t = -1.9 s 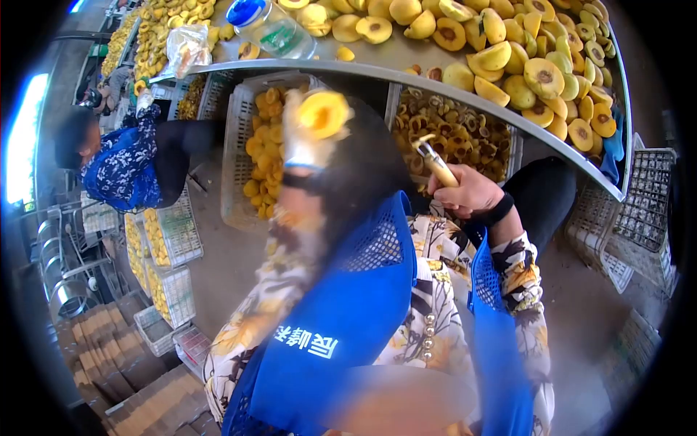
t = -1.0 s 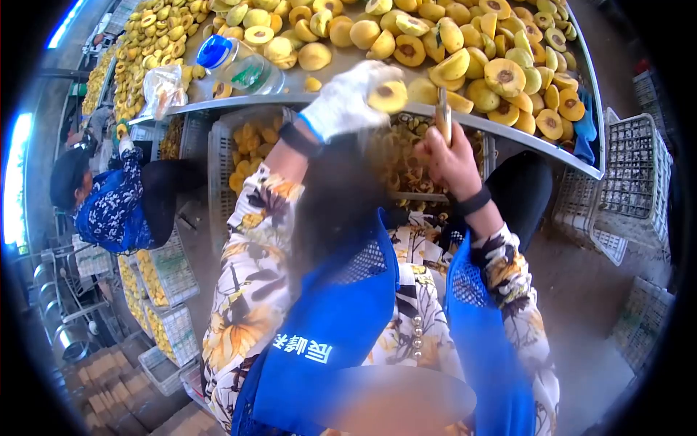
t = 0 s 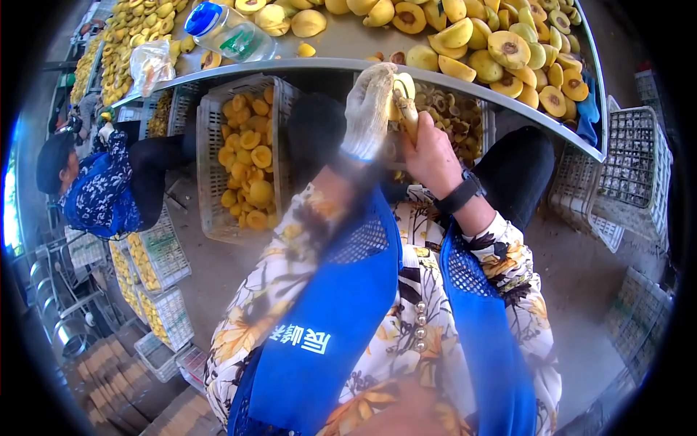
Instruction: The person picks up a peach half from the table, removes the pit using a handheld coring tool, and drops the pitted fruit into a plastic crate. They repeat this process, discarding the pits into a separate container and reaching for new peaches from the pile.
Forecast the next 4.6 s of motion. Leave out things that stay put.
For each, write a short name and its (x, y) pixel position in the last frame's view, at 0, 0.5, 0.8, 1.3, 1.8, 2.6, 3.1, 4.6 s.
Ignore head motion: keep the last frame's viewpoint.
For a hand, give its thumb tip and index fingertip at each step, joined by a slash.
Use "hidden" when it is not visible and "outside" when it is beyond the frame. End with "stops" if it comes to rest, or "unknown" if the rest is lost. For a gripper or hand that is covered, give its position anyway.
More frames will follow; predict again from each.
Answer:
wooden-handled coring tool: (407, 112) (401, 127) (392, 125) (395, 129) (391, 128) (430, 90) (420, 99) (420, 87)
yellow peach half: (401, 94) (387, 105) (395, 101) (401, 106) (399, 102) (394, 99) (361, 112) hidden
yellow peach half: (308, 23) (308, 23) (308, 23) (308, 23) (308, 23) (308, 23) (308, 23) (388, 98)
left hand: (381, 73)/(396, 70) (378, 73)/(398, 82) (376, 73)/(392, 79) (390, 73)/(402, 83) (377, 76)/(399, 88) (400, 91)/(399, 87) (348, 101)/(352, 94) (375, 79)/(386, 68)
right hand: (405, 135)/(417, 129) (400, 143)/(405, 130) (385, 147)/(388, 144) (386, 157)/(386, 149) (382, 157)/(383, 152) (408, 107)/(419, 103) (416, 118)/(429, 117) (402, 106)/(421, 77)

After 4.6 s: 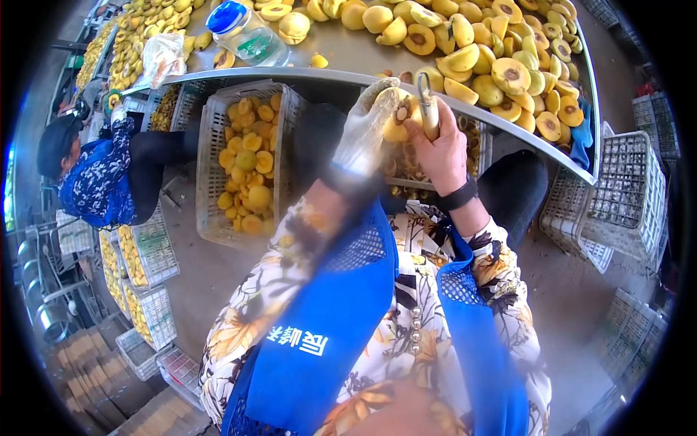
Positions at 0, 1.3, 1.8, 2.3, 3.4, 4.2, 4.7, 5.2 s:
wooden-handled coring tool: (428, 107) (418, 131) (407, 141) (400, 144) (395, 147) (411, 101) (419, 109) (409, 125)
yellow peach half: (294, 24) (294, 24) (294, 24) (294, 24) (294, 24) (336, 43) (407, 95) (402, 104)
left hand: (388, 95)/(398, 86) (397, 100)/(399, 85) (386, 85)/(402, 87) (399, 93)/(407, 100) (271, 74)/(256, 68) (304, 28)/(341, 30) (387, 75)/(401, 70) (383, 80)/(401, 86)
right hand: (410, 123)/(430, 97) (409, 151)/(426, 152) (399, 158)/(408, 151) (384, 163)/(389, 162) (393, 163)/(398, 159) (403, 118)/(415, 112) (413, 130)/(427, 129) (407, 145)/(417, 141)

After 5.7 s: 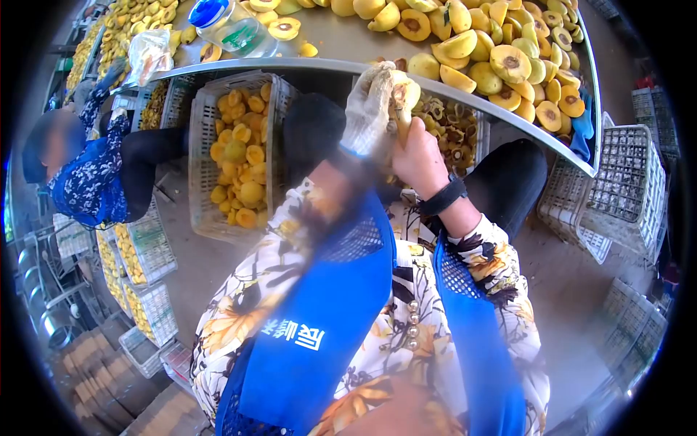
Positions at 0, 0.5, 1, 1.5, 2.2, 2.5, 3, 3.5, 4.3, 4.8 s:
wooden-handled coring tool: (402, 118) (388, 123) (390, 129) (407, 115) (392, 105) (412, 123) (444, 136) (430, 109) (439, 119) (438, 117)
yellow peach half: (403, 93) (392, 100) (397, 105) (369, 90) (371, 114) (238, 131) hidden hidden hidden hidden
yellow peach half: (284, 28) (284, 28) (284, 28) (284, 28) (284, 28) (284, 28) (337, 58) (408, 111) (414, 132) (399, 128)
left hand: (386, 76)/(396, 71) (379, 75)/(383, 75) (389, 76)/(397, 85) (341, 68)/(369, 80) (369, 106)/(362, 93) (238, 131)/(222, 130) (300, 30)/(294, 22) (383, 76)/(403, 89) (409, 117)/(417, 116) (386, 103)/(399, 103)
right hand: (393, 139)/(406, 136) (382, 146)/(384, 137) (380, 157)/(380, 150) (391, 137)/(393, 137) (387, 115)/(400, 113) (410, 134)/(422, 135) (434, 145)/(444, 130) (404, 124)/(423, 93) (419, 137)/(424, 127) (427, 125)/(437, 111)

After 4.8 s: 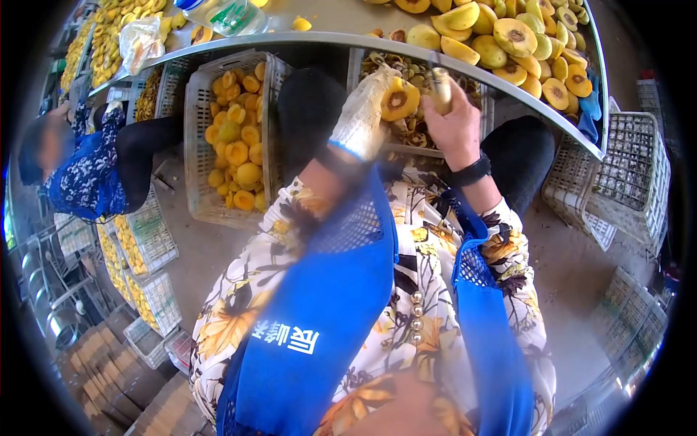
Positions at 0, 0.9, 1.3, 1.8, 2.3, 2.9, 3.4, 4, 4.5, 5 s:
wooden-handled coring tool: (440, 87) (433, 92) (409, 101) (400, 112) (408, 107) (397, 114) (394, 112) (417, 103) (460, 70) (467, 51)
yellow peach half: (399, 100) (389, 89) (399, 85) (393, 94) (406, 87) (400, 89) (405, 88) hidden hidden hidden
yellow peach half: outside outside outside outside outside outside outside outside outside (423, 41)
left hand: (383, 73)/(398, 74) (368, 63)/(388, 67) (378, 66)/(389, 64) (380, 68)/(391, 69) (389, 70)/(395, 64) (386, 63)/(394, 68) (393, 57)/(409, 70) outside (395, 4)/outside (370, 28)/(410, 23)
right hand: (428, 95)/(438, 81) (416, 104)/(436, 106) (404, 124)/(420, 121) (401, 135)/(410, 128) (403, 131)/(414, 124) (388, 137)/(386, 130) (382, 145)/(382, 139) (403, 123)/(409, 125) (442, 81)/(442, 81) (445, 55)/(436, 51)

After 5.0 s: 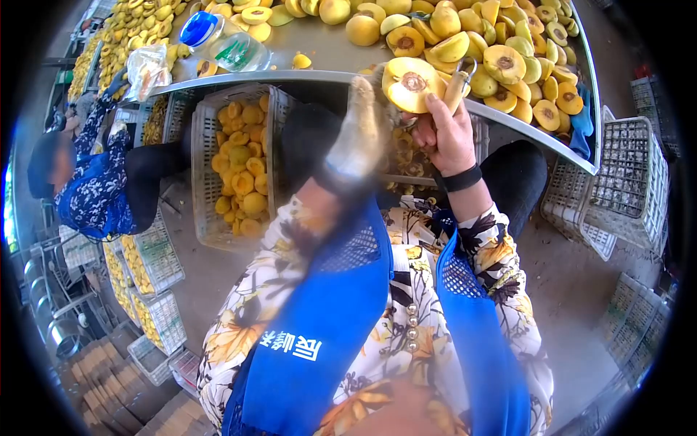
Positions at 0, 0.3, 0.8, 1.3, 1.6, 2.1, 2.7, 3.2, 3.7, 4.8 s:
wooden-handled coring tool: (455, 89) (419, 113) (406, 126) (410, 127) (408, 130) (402, 137) (395, 141) (391, 147) (407, 150) (406, 113)
yellow peach half: (413, 84) (383, 98) (402, 116) (392, 115) (401, 117) (394, 108) (403, 119) (402, 124) (248, 142) hidden
yellow peach half: (363, 29) (363, 29) (363, 29) (363, 29) (363, 29) (363, 29) (363, 29) (363, 29) (363, 29) (384, 101)
left hand: (363, 77)/(401, 66) (339, 67)/(378, 69) (389, 97)/(404, 97) (371, 80)/(384, 84) (389, 91)/(392, 90) (391, 102)/(389, 86) (393, 92)/(399, 97) (394, 97)/(396, 99) (244, 121)/(229, 125) (364, 77)/(381, 75)
right hand: (434, 96)/(426, 91) (399, 128)/(415, 115) (397, 139)/(404, 122) (406, 148)/(419, 141) (404, 156)/(416, 149) (392, 154)/(394, 152) (382, 165)/(384, 162) (379, 176)/(380, 171) (399, 164)/(412, 154) (396, 132)/(414, 128)

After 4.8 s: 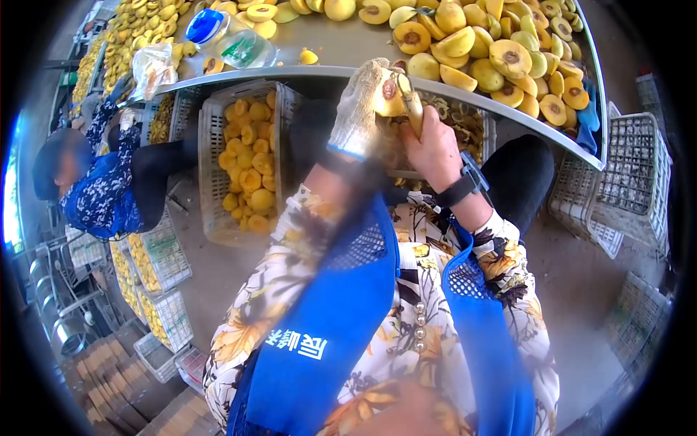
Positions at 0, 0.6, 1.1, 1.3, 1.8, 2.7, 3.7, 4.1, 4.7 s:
wooden-handled coring tool: (413, 107) (399, 127) (410, 117) (407, 128) (399, 133) (406, 147) (404, 102) (404, 127) (394, 137)
yellow peach half: (391, 93) (390, 103) (397, 102) (402, 104) (401, 107) (269, 131) hidden hidden hidden
yellow peach half: (340, 7) (340, 7) (340, 7) (340, 7) (340, 7) (340, 7) (384, 87) (392, 104) (365, 93)
left hand: (370, 71)/(388, 69) (375, 76)/(390, 80) (383, 80)/(392, 73) (386, 82)/(403, 82) (388, 82)/(399, 85) (271, 108)/(255, 108) (359, 57)/(388, 63) (383, 60)/(409, 84) (344, 69)/(363, 78)
right hand: (403, 126)/(421, 122) (385, 141)/(400, 137) (399, 138)/(416, 135) (400, 147)/(413, 144) (393, 150)/(398, 148) (403, 164)/(413, 161) (398, 123)/(411, 117) (397, 147)/(407, 142) (391, 165)/(385, 163)

